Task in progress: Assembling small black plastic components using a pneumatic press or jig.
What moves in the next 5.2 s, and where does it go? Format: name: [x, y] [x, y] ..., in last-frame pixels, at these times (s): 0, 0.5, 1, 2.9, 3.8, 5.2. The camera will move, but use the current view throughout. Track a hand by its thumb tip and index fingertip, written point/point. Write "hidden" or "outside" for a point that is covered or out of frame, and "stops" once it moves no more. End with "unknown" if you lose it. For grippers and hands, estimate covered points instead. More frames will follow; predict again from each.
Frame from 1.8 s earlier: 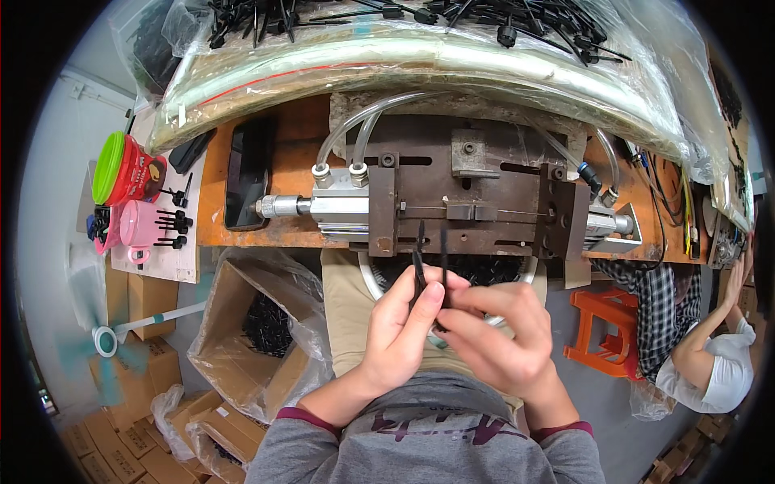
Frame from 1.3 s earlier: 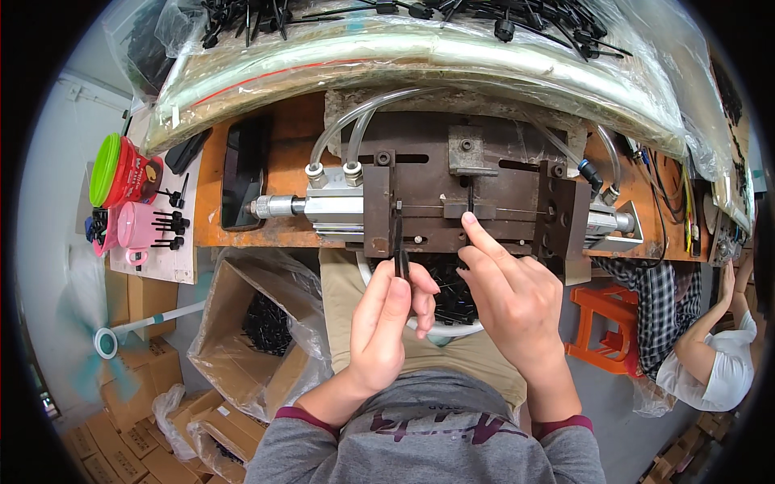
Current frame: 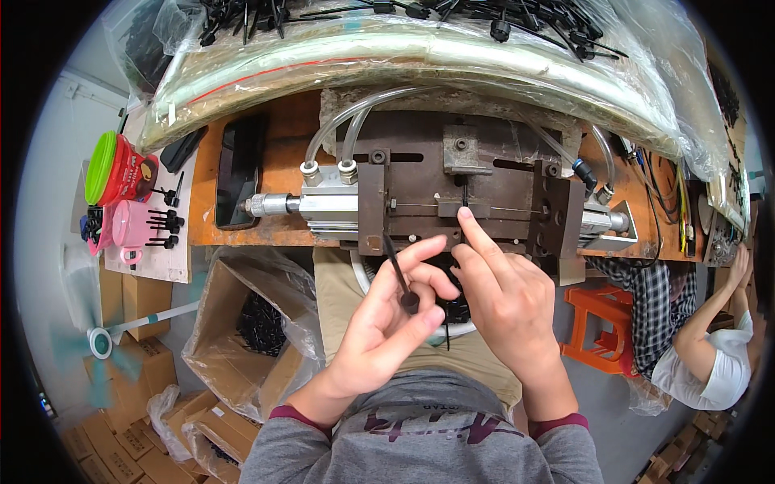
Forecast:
black plastic wand with cap: [398, 272] [457, 287] [474, 327] [488, 322] [445, 285] [431, 296]
left hand: [434, 309]/[437, 239] [439, 357]/[445, 304] [451, 380]/[462, 350] [456, 374]/[466, 352] [447, 337]/[441, 318] [439, 312]/[442, 301]
right hand: [470, 279]/[469, 255] [472, 271]/[467, 250] [499, 271]/[470, 265] [523, 276]/[504, 280] [701, 382]/[716, 340] [411, 328]/[413, 322]

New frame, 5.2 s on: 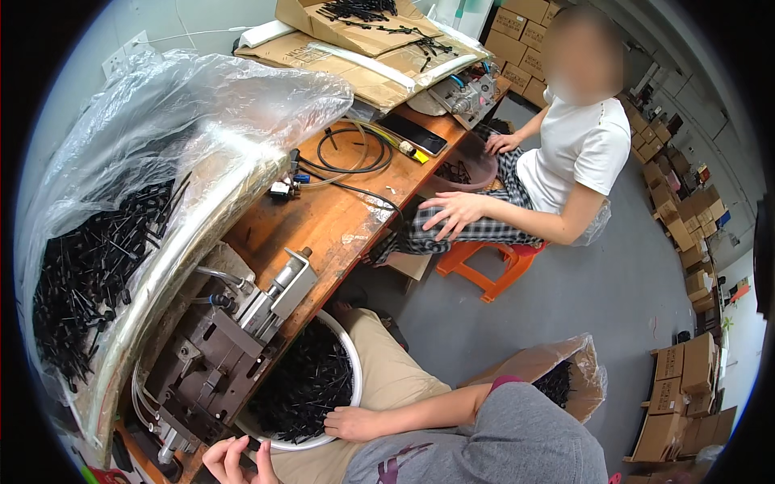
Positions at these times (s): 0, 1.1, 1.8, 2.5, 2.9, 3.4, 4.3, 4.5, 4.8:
black plastic wand with cap: [242, 438] [250, 437] [247, 447] [247, 442] [245, 441] [246, 440] [252, 447] [256, 447] [263, 448]
left hand: [264, 438]/[244, 437] [274, 443]/[253, 440] [272, 447]/[252, 444] [274, 449]/[251, 446] [275, 450]/[253, 447] [277, 449]/[257, 448] [286, 456]/[264, 458] [291, 460]/[268, 460] [289, 443]/[264, 438]

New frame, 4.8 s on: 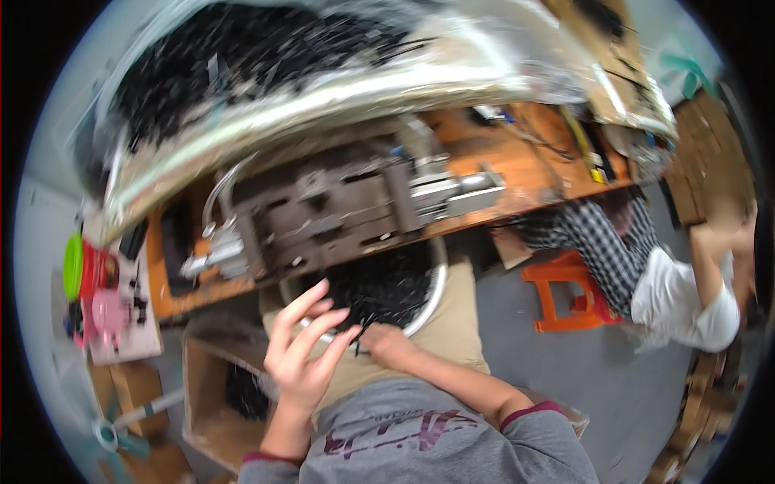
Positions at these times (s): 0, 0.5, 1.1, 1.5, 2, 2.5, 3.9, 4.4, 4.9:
black plastic wand with cap: [325, 324] [326, 222] [324, 217] [323, 221] hidden hidden hidden hidden hidden
left hand: [354, 334]/[339, 315] [346, 277]/[338, 261] [344, 276]/[335, 261] [348, 288]/[339, 272] [359, 326]/[348, 297] [347, 319]/[348, 312] [329, 333]/[326, 321] [336, 335]/[334, 320] [330, 338]/[325, 317]
right hand: [370, 351]/[366, 345] [380, 355]/[375, 347] [377, 354]/[373, 347] [367, 354]/[361, 343] [375, 355]/[373, 350] [386, 345]/[387, 343] [365, 355]/[370, 347] [367, 337]/[367, 332] [375, 335]/[376, 331]

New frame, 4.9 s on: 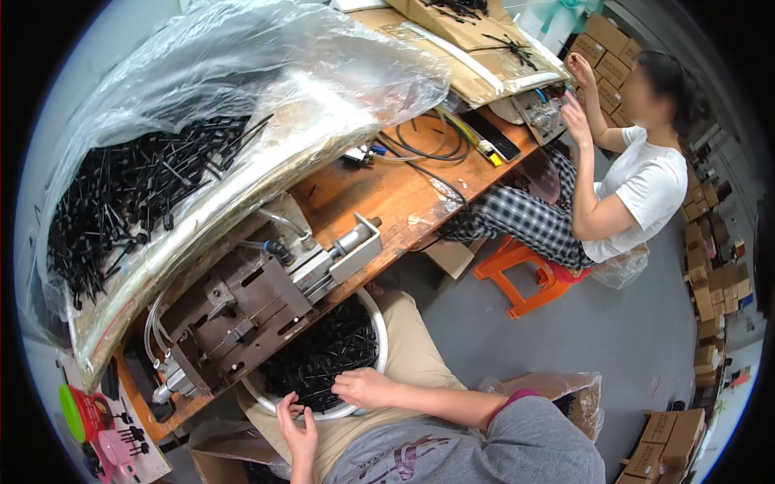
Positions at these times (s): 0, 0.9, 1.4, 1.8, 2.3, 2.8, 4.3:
left hand: [305, 412]/[293, 396] outside/[384, 483] [293, 461]/[318, 424] [302, 470]/[318, 483] [324, 439]/[350, 447] [303, 426]/[307, 441] [268, 427]/[271, 407]
right hand: [343, 396]/[343, 393] [385, 478]/outside [369, 463]/[365, 464] [377, 456]/[375, 444] [338, 457]/[294, 436] [205, 230]/[193, 226] [148, 129]/[165, 127]

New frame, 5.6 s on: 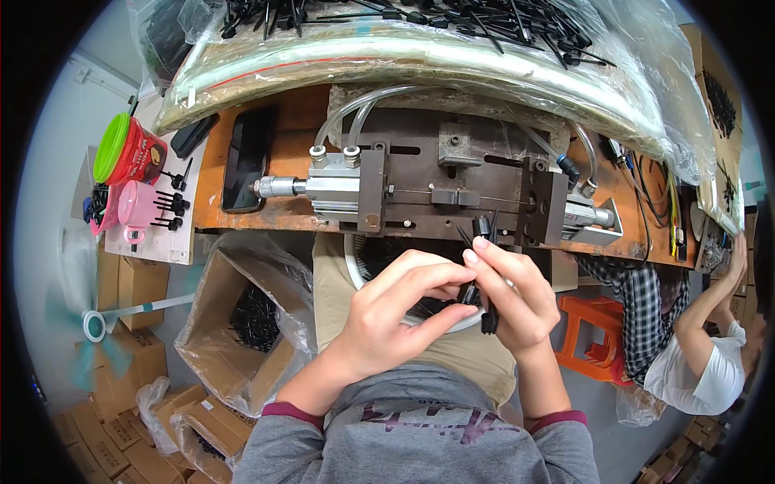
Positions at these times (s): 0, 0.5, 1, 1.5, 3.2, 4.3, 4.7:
small bunch of black plastic wands: [483, 272] [543, 244] [568, 254] [557, 256] [532, 268] [544, 303] [503, 243]
black plastic wand with cap: hidden [483, 285] [457, 192] [459, 185] [455, 213] hidden hidden
black plastic wand with cap: hidden hidden hidden hidden hidden [460, 187] [459, 210]
left hand: [468, 312]/[470, 274] [459, 342]/[471, 311] [450, 265]/[453, 246] [450, 257]/[453, 239] [486, 300]/[491, 270] [450, 258]/[454, 239] [446, 287]/[451, 266]
right hand: [473, 287]/[473, 252] [533, 245]/[538, 230] [561, 252]/[567, 234] [555, 259]/[554, 244] [533, 267]/[516, 230] [509, 367]/[549, 271] [476, 292]/[495, 270]

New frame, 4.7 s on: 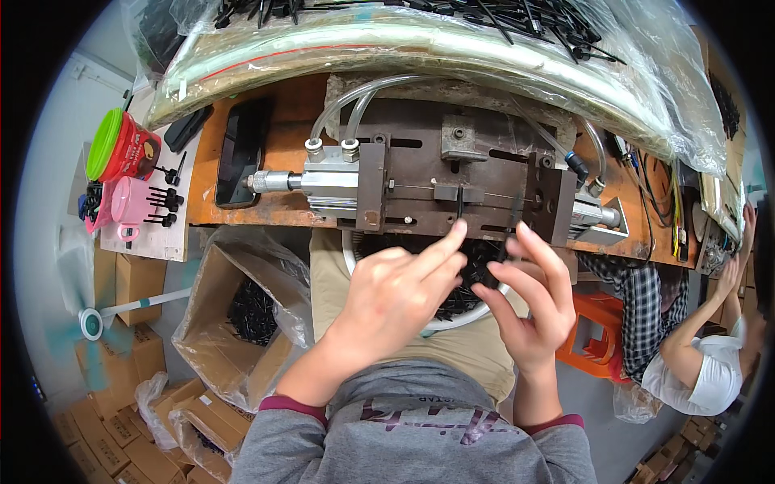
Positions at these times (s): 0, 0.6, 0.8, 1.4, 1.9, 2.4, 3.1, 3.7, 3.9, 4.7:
small bunch of black plastic wands: [506, 242] [460, 184] [459, 183] hidden hidden hidden hidden hidden hidden hidden
handful of black plastic wands: hidden hidden hidden hidden outside outside [534, 160] [547, 270] [559, 289] [570, 306]
black plastic wand with cap: hidden hidden hidden hidden hidden hidden hidden [453, 222] [459, 191] [460, 184]
left hand: [446, 286]/[452, 265] [440, 349]/[453, 312] [451, 363]/[457, 308] [450, 359]/[470, 305] [449, 361]/[465, 315] [453, 363]/[471, 313] [424, 285]/[423, 252] [445, 289]/[453, 262] [453, 264]/[460, 242] [452, 256]/[457, 236]
right hand: [477, 292]/[497, 270] [456, 256]/[461, 239] [454, 259]/[461, 243] [497, 14]/outside [503, 15]/outside outside [510, 154]/[501, 150] [514, 276]/[505, 262] [533, 287]/[528, 270] [528, 296]/[560, 286]

